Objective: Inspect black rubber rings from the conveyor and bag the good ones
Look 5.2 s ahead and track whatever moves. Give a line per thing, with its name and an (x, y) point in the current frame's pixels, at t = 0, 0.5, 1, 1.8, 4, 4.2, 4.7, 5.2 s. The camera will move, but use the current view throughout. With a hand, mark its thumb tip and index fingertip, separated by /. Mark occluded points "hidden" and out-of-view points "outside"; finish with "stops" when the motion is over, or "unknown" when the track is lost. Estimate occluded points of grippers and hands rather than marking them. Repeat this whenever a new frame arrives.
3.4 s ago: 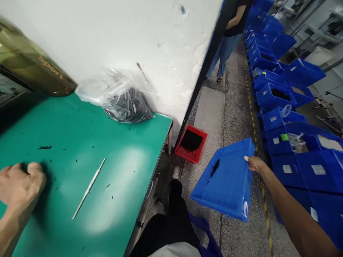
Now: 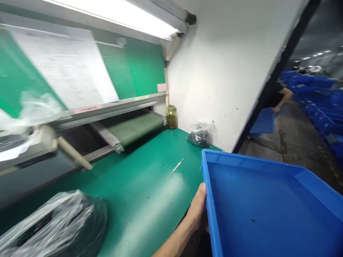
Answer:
blue plastic tray: hidden (202, 173) (145, 165) (154, 149) stops
thin metal tool with taped grip: (175, 168) (175, 168) (175, 168) (175, 168) hidden hidden hidden (173, 147)
small black rubber ring: hidden hidden hidden hidden (125, 116) (141, 125) (151, 143) (152, 145)

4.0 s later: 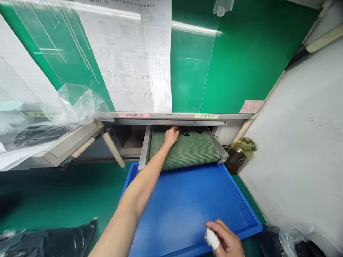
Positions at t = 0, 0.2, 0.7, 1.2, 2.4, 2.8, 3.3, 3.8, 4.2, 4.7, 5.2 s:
small black rubber ring: (176, 129) (185, 161) outside (174, 256) outside outside outside outside outside hidden hidden
left hand: (181, 130)/(181, 128) (183, 160)/(185, 157) outside/(173, 250) outside/(175, 249) outside outside outside outside outside (178, 155)/(182, 154) (183, 138)/(183, 140)
right hand: (209, 230)/(202, 226) (214, 222)/(204, 213) outside outside outside outside outside outside outside (208, 227)/(195, 210) (212, 221)/(197, 208)

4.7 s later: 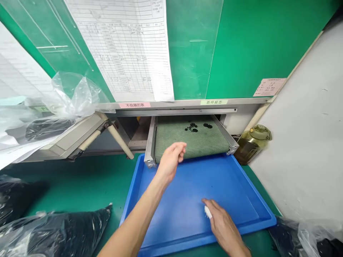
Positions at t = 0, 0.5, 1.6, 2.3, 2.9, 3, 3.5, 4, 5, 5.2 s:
small black rubber ring: hidden (188, 127) (190, 185) (191, 190) hidden hidden hidden hidden hidden hidden
small black rubber ring: hidden hidden hidden hidden hidden hidden (199, 127) (188, 185) (187, 191) (187, 192)
left hand: (183, 145)/(187, 144) (188, 128)/(188, 130) (189, 185)/(188, 182) (191, 189)/(189, 187) (185, 186)/(183, 187) (182, 187)/(180, 187) (177, 187)/(179, 185) (187, 184)/(191, 184) (186, 190)/(191, 187) (186, 191)/(191, 188)
right hand: (216, 216)/(202, 199) (220, 211)/(205, 197) (203, 197)/(193, 195) (202, 196)/(196, 198) (213, 175)/(206, 172) (214, 156)/(208, 155) (202, 132)/(197, 130) (197, 187)/(183, 180) (203, 200)/(193, 199) (204, 201)/(192, 200)

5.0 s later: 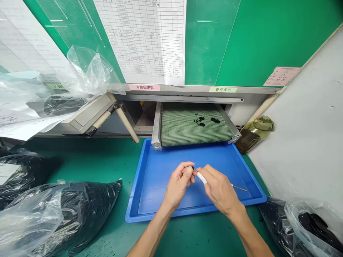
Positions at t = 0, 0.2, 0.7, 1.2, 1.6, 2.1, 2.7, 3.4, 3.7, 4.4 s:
thin metal tool with taped grip: (223, 182) (223, 183) (226, 182) (229, 183) (219, 143) (212, 117) (197, 182) (217, 188) (214, 184) (211, 193)
small black rubber ring: (192, 168) (192, 169) (195, 171) (195, 171) (194, 165) (184, 170) hidden hidden hidden hidden
small black rubber ring: hidden hidden hidden hidden hidden (197, 113) (188, 162) (186, 173) (186, 174) (185, 176)
left hand: (192, 167)/(195, 166) (192, 167)/(195, 166) (195, 169)/(198, 170) (197, 170)/(198, 170) (193, 163)/(195, 163) (184, 165)/(185, 166) (187, 164)/(188, 158) (185, 173)/(190, 170) (185, 173)/(190, 170) (186, 175)/(190, 172)
right hand: (206, 177)/(196, 176) (206, 177)/(196, 176) (211, 179)/(198, 177) (207, 177)/(198, 178) (203, 170)/(195, 168) (200, 115)/(196, 114) (189, 165)/(189, 162) (199, 179)/(191, 177) (199, 179)/(189, 179) (195, 181)/(188, 182)

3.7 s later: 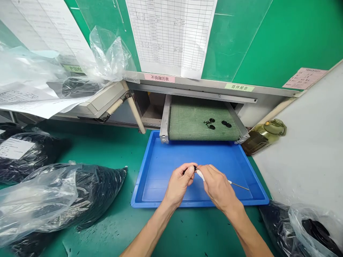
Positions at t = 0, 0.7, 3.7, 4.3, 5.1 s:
thin metal tool with taped grip: (224, 180) (220, 188) hidden (207, 239) (207, 239)
round black rubber ring: (212, 127) (212, 127) hidden (213, 163) (213, 197)
left hand: (194, 166)/(198, 164) (194, 168)/(197, 167) (171, 183)/(174, 186) (186, 201)/(188, 206) (212, 197)/(212, 193)
right hand: (206, 174)/(196, 173) (202, 175)/(194, 176) (220, 146)/(212, 139) (211, 163)/(209, 163) (215, 196)/(213, 191)

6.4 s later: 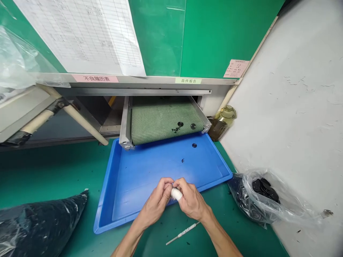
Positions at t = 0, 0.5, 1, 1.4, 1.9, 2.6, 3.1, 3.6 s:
round black rubber ring: (172, 187) (161, 178) (165, 181) (165, 189) (173, 209) (173, 211) (167, 197) (168, 190)
round black rubber ring: (195, 146) (196, 153) (192, 148) (186, 174) (187, 206) (187, 216) hidden hidden
round black rubber ring: (193, 126) (193, 126) (193, 126) (193, 126) (193, 126) (193, 126) (193, 126) (191, 156)
round black rubber ring: (180, 124) (180, 124) (180, 124) (180, 124) (180, 124) (180, 124) (180, 124) (189, 156)
left hand: (173, 187)/(176, 185) (159, 175)/(161, 175) (163, 178)/(166, 178) (164, 185)/(167, 186) (172, 205)/(174, 205) (173, 206)/(178, 203) (170, 190)/(173, 193) (170, 182)/(172, 181)
right hand: (179, 192)/(174, 188) (202, 157)/(197, 156) (195, 151)/(190, 148) (187, 175)/(190, 171) (189, 201)/(194, 199) (191, 205)/(188, 206) (198, 172)/(190, 170) (196, 160)/(189, 156)

